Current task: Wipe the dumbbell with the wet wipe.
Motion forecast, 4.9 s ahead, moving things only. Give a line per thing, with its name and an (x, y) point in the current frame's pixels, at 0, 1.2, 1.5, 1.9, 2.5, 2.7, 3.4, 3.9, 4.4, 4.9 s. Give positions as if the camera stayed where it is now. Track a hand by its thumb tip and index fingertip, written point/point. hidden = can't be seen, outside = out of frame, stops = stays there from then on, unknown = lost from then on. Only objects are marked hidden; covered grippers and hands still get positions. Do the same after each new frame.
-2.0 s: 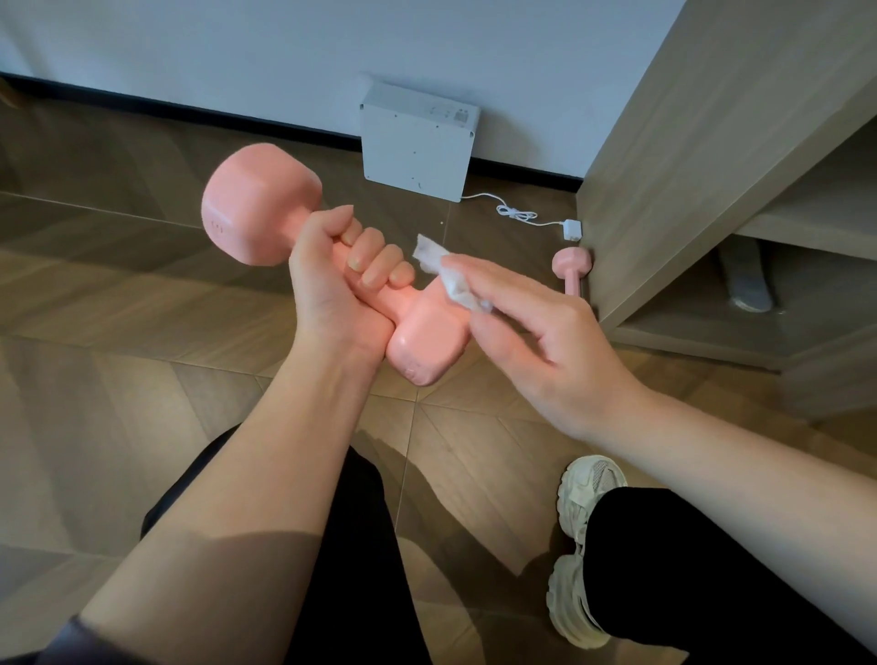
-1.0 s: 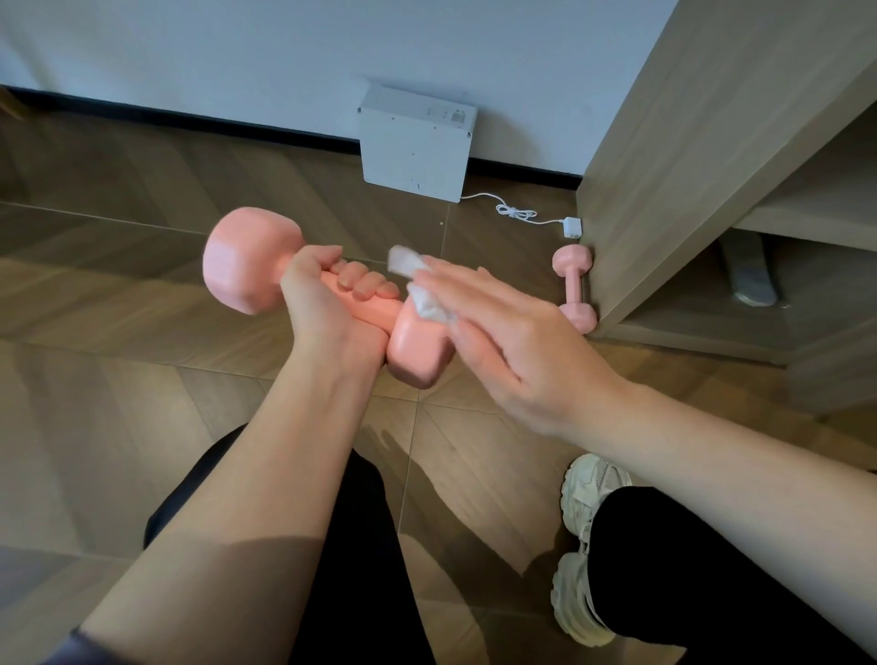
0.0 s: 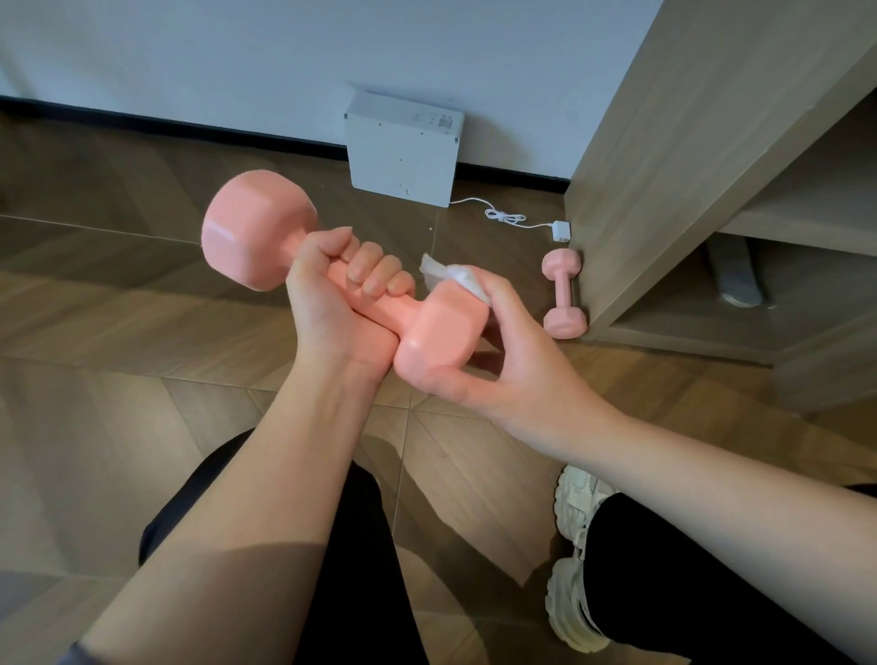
pink dumbbell: (354, 284) (327, 305) (329, 301) (332, 291) (327, 313) (338, 316) (339, 293) (338, 316) (337, 308) (338, 303)
white wet wipe: (456, 277) (424, 297) (432, 293) (431, 291) (419, 305) (429, 297) (446, 281) (408, 314) (414, 303) (423, 301)
left hand: (358, 235)/(344, 266) (336, 258)/(317, 284) (338, 254)/(316, 283) (340, 239)/(322, 274) (333, 263)/(319, 286) (340, 269)/(324, 294) (335, 246)/(320, 278) (334, 263)/(325, 288) (338, 259)/(325, 281) (340, 249)/(325, 278)
right hand: (419, 371)/(434, 275) (463, 307)/(422, 287) (471, 308)/(422, 298) (414, 331)/(408, 294) (439, 351)/(409, 302) (454, 318)/(419, 291) (443, 332)/(424, 279) (417, 388)/(400, 296) (449, 335)/(421, 296) (467, 326)/(434, 299)

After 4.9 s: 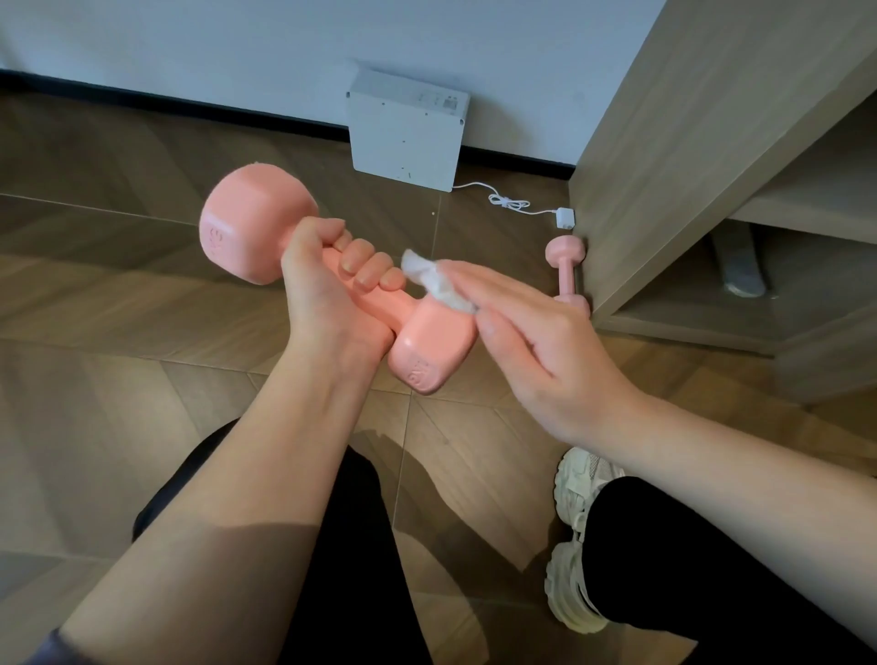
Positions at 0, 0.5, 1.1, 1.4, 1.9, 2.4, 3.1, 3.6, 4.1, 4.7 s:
pink dumbbell: (348, 282) (366, 267) (357, 285) (359, 277) (390, 304) (384, 311) (381, 301) (412, 281) (397, 281) (408, 287)
white wet wipe: (436, 281) (456, 274) (454, 269) (457, 287) (443, 347) (424, 356) (420, 356) (456, 320) (442, 337) (445, 330)
left hand: (350, 227)/(336, 255) (353, 190)/(354, 227) (352, 229)/(340, 258) (366, 219)/(348, 245) (416, 250)/(392, 270) (411, 251)/(396, 271) (405, 229)/(389, 258) (415, 228)/(425, 229) (428, 224)/(402, 255) (417, 247)/(423, 250)
right hand: (481, 307)/(447, 279) (435, 375)/(445, 265) (445, 386)/(441, 276) (491, 308)/(451, 303) (450, 354)/(434, 363) (439, 435)/(425, 355) (434, 434)/(417, 361) (450, 423)/(455, 334) (453, 413)/(444, 337) (449, 408)/(444, 336)

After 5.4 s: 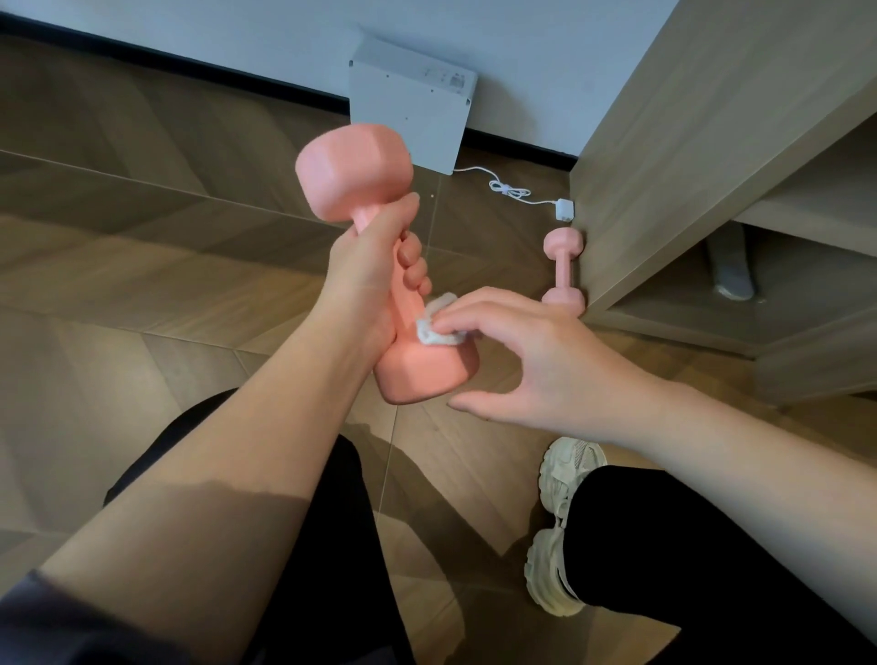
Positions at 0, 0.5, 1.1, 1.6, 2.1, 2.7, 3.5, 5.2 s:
pink dumbbell: (392, 271) (410, 274) (399, 263) (406, 280) (411, 248) (424, 261) (418, 272) hidden
white wet wipe: (437, 324) (453, 321) (442, 315) (442, 328) (466, 296) (455, 313) (439, 366) (500, 238)
left hand: (423, 202)/(401, 233) (411, 225)/(424, 231) (426, 197)/(402, 227) (404, 233)/(414, 237) (425, 176)/(443, 193) (436, 206)/(439, 219) (434, 222)/(430, 235) unknown
right hand: (448, 396)/(437, 329) (452, 399)/(448, 324) (437, 404)/(442, 325) (450, 399)/(439, 328) (449, 396)/(457, 306) (464, 386)/(456, 319) (452, 381)/(439, 350) (553, 256)/(497, 217)

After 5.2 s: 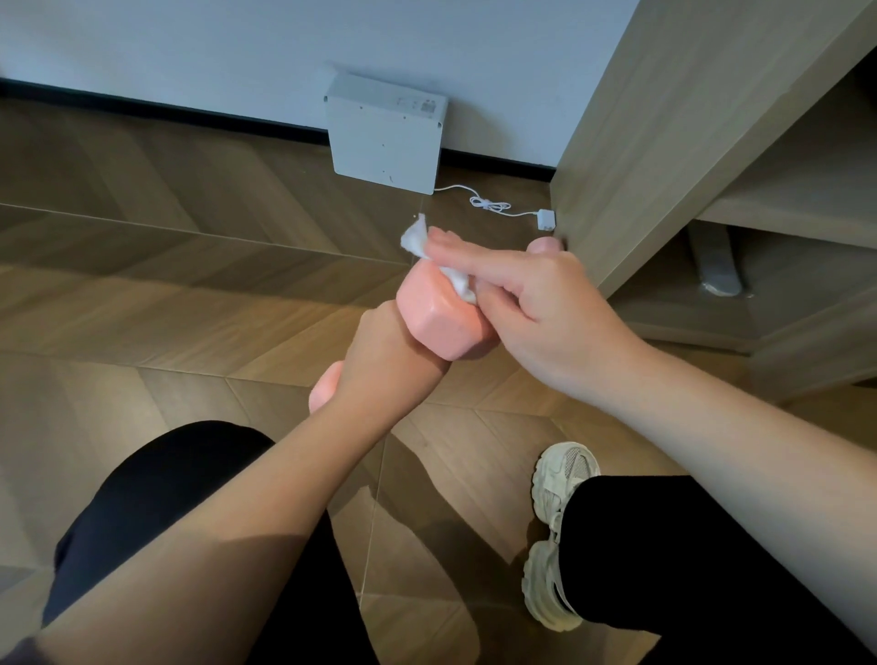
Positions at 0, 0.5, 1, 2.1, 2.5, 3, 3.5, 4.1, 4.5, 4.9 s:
pink dumbbell: hidden (389, 354) (401, 374) (393, 377) (387, 382) (386, 369) (385, 371) (374, 365) (353, 392) (348, 384)
white wet wipe: (438, 261) (447, 267) (433, 273) (456, 274) (416, 298) (456, 275) (442, 293) (460, 297) (434, 342) (430, 336)
right hand: (490, 275)/(434, 242) (495, 282)/(445, 246) (485, 288)/(431, 254) (502, 293)/(452, 262) (476, 313)/(419, 286) (498, 286)/(445, 259) (491, 307)/(444, 274) (501, 296)/(450, 292) (472, 332)/(420, 329) (426, 446)/(412, 337)

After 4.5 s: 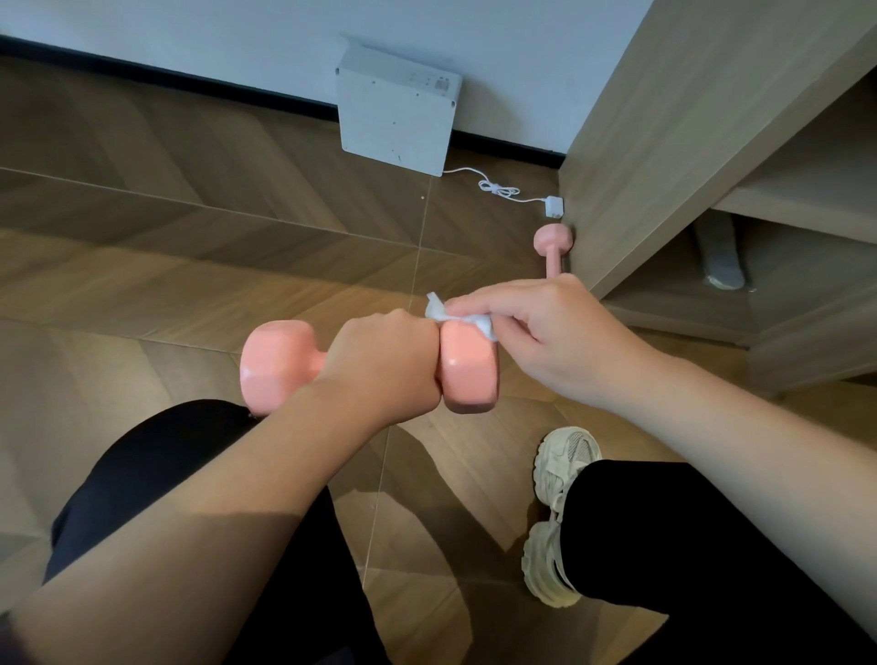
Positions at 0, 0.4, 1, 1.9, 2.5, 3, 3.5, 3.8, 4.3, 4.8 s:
pink dumbbell: (374, 366) (370, 357) (406, 357) (433, 238) (353, 281) (351, 276) (367, 256) (356, 285) (346, 273) (347, 268)
white wet wipe: (460, 317) (457, 310) (476, 300) (544, 215) (432, 274) (424, 279) (471, 264) (434, 294) (440, 259) (451, 263)
left hand: (417, 359)/(421, 362) (411, 352)/(417, 353) (420, 371)/(404, 369) (433, 268)/(467, 276) (369, 231)/(354, 255) (367, 231)/(347, 253) (374, 205)/(362, 232) (367, 233)/(351, 259) (358, 231)/(341, 254) (356, 225)/(340, 252)
right hand: (500, 307)/(447, 303) (451, 419)/(437, 312) (479, 396)/(458, 296) (487, 301)/(505, 219) (461, 304)/(429, 255) (473, 314)/(434, 275) (419, 361)/(448, 248) (434, 378)/(431, 267) (479, 288)/(442, 248) (457, 307)/(442, 255)

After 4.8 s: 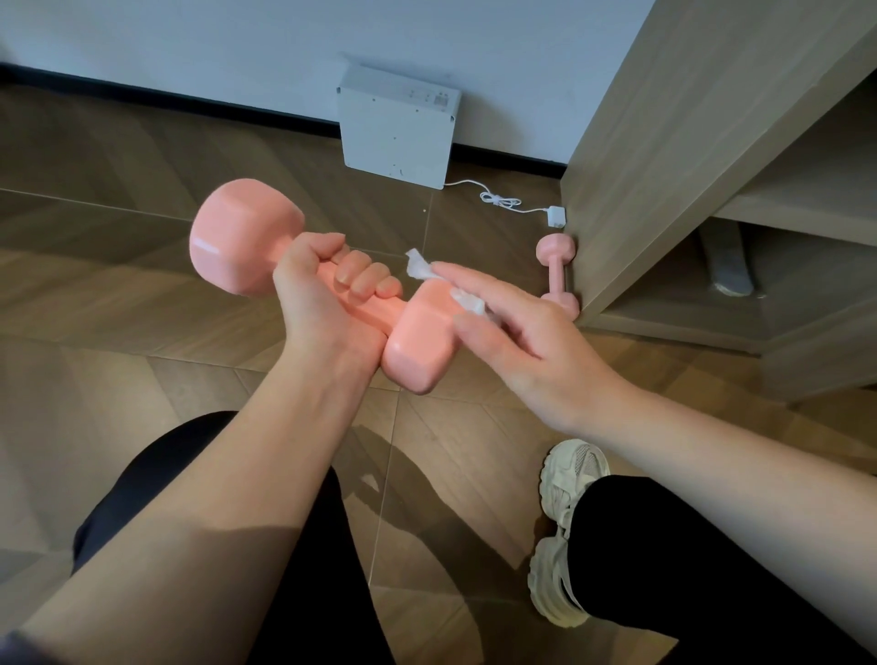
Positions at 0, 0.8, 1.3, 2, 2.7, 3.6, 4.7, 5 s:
pink dumbbell: (338, 287) (335, 305) (334, 294) (340, 281) (332, 295) (341, 292) (332, 280) (339, 286)
white wet wipe: (441, 280) (398, 295) (407, 287) (433, 272) (397, 299) (410, 286) (432, 276) (425, 273)
left hand: (348, 243)/(330, 271) (346, 257)/(323, 281) (344, 248)/(323, 271) (350, 239)/(330, 264) (346, 247)/(333, 271) (355, 248)/(336, 272) (334, 229)/(323, 259) (347, 242)/(330, 266)
right hand: (447, 324)/(433, 272) (444, 325)/(409, 282) (450, 313)/(420, 280) (454, 297)/(428, 279) (416, 344)/(399, 282) (456, 308)/(426, 276) (441, 303)/(427, 251) (458, 296)/(430, 262)

